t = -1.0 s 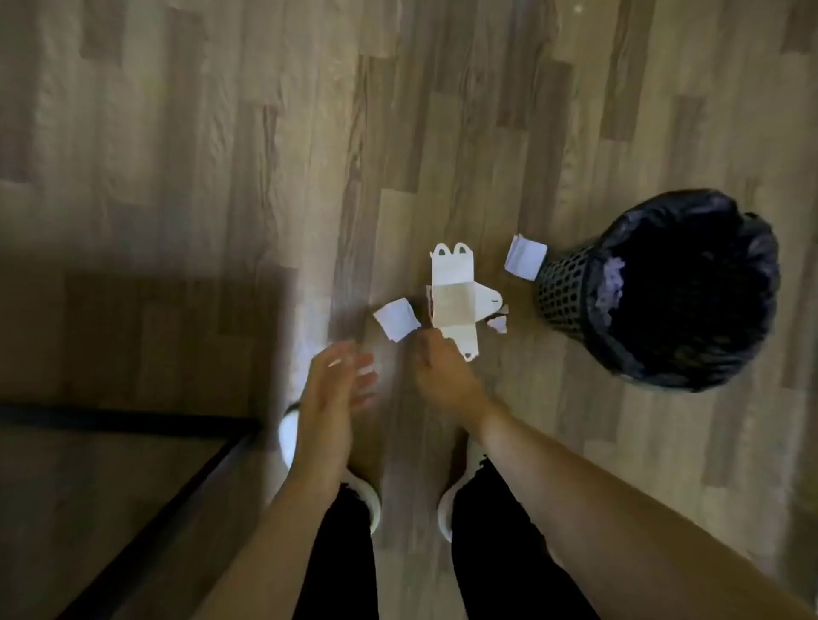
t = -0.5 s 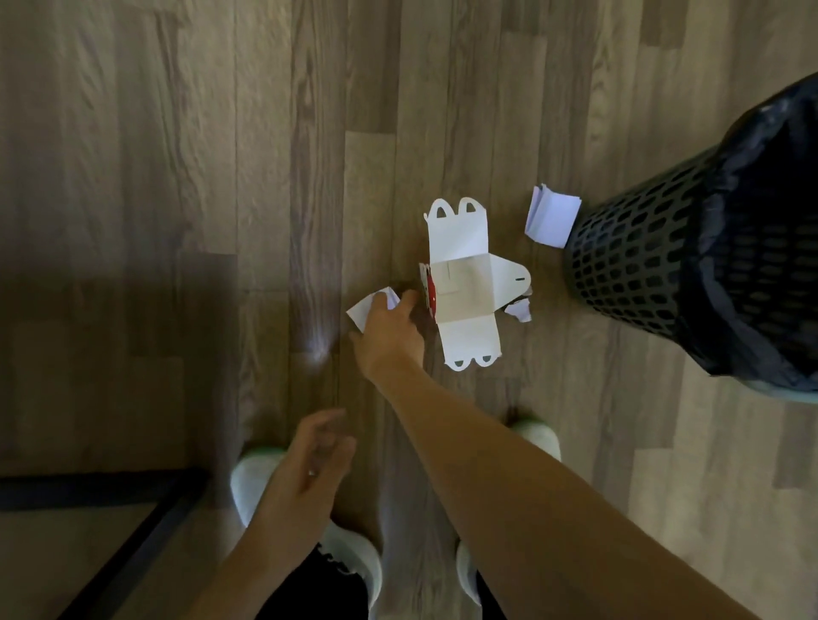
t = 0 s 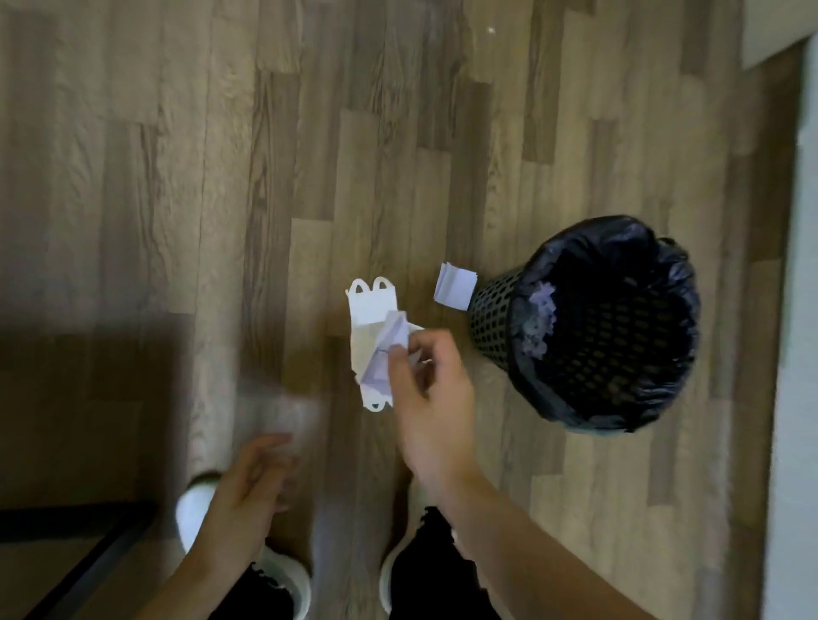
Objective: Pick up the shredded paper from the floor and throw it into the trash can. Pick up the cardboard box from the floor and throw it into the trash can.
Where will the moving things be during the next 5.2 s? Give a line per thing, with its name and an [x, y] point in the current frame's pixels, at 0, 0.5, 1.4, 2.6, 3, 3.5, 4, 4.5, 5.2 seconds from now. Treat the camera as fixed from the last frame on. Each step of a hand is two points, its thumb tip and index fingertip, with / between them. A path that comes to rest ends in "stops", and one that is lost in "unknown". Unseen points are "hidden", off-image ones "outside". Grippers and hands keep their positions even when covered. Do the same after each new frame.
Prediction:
folded white paper: [387, 352] [682, 344] hidden [534, 355] stops
folded white paper: [455, 286] [455, 286] [455, 285] [468, 376] [457, 394] [664, 306] [565, 330] stops
small white paper scrap: [426, 364] [426, 364] [426, 364] hidden [454, 401] [715, 311] hidden hidden hidden
open white and red cardboard box: [372, 340] [372, 340] [372, 340] [372, 340] [372, 340] [372, 340] [372, 340] [370, 359] [434, 380]
left hand: [281, 460]/[294, 445] [575, 351]/[584, 332] [369, 426]/[379, 420] [439, 366]/[445, 358] [454, 400]/[452, 399] [703, 315]/[703, 308] [497, 347]/[514, 338] [360, 371]/[350, 350] [366, 355]/[345, 350]
right hand: [396, 349]/[398, 359] [636, 341]/[673, 338] [414, 306]/[425, 297] [470, 404]/[461, 398] [476, 432]/[463, 418] [723, 369]/[714, 341] [539, 426]/[522, 418] [380, 368]/[396, 356] [465, 391]/[470, 425]

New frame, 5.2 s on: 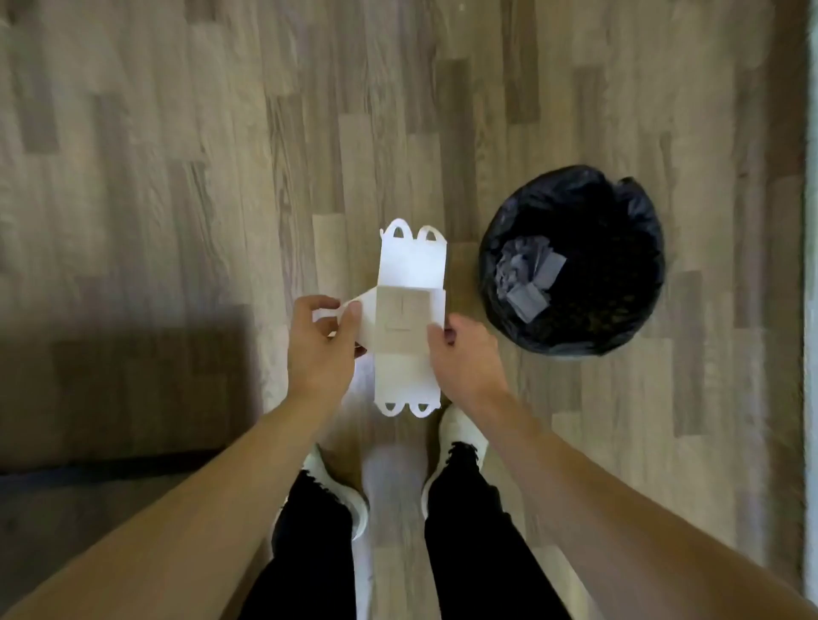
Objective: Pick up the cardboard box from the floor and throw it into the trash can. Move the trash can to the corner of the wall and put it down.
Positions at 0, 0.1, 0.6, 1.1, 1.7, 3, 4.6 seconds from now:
open white and red cardboard box: [409, 320] [430, 307] [625, 244] [640, 134] stops
mesh trash can with black liner: [571, 261] [571, 261] [571, 261] [571, 261] [585, 279] hidden outside
left hand: [354, 305]/[341, 304] [369, 284]/[360, 286] [595, 226]/[585, 225] [492, 261]/[471, 252] [513, 206]/[488, 242] unknown
right hand: [437, 327]/[441, 350] [464, 314]/[471, 345] [651, 257]/[640, 283] [630, 285]/[662, 284] [769, 302]/[763, 302] unknown

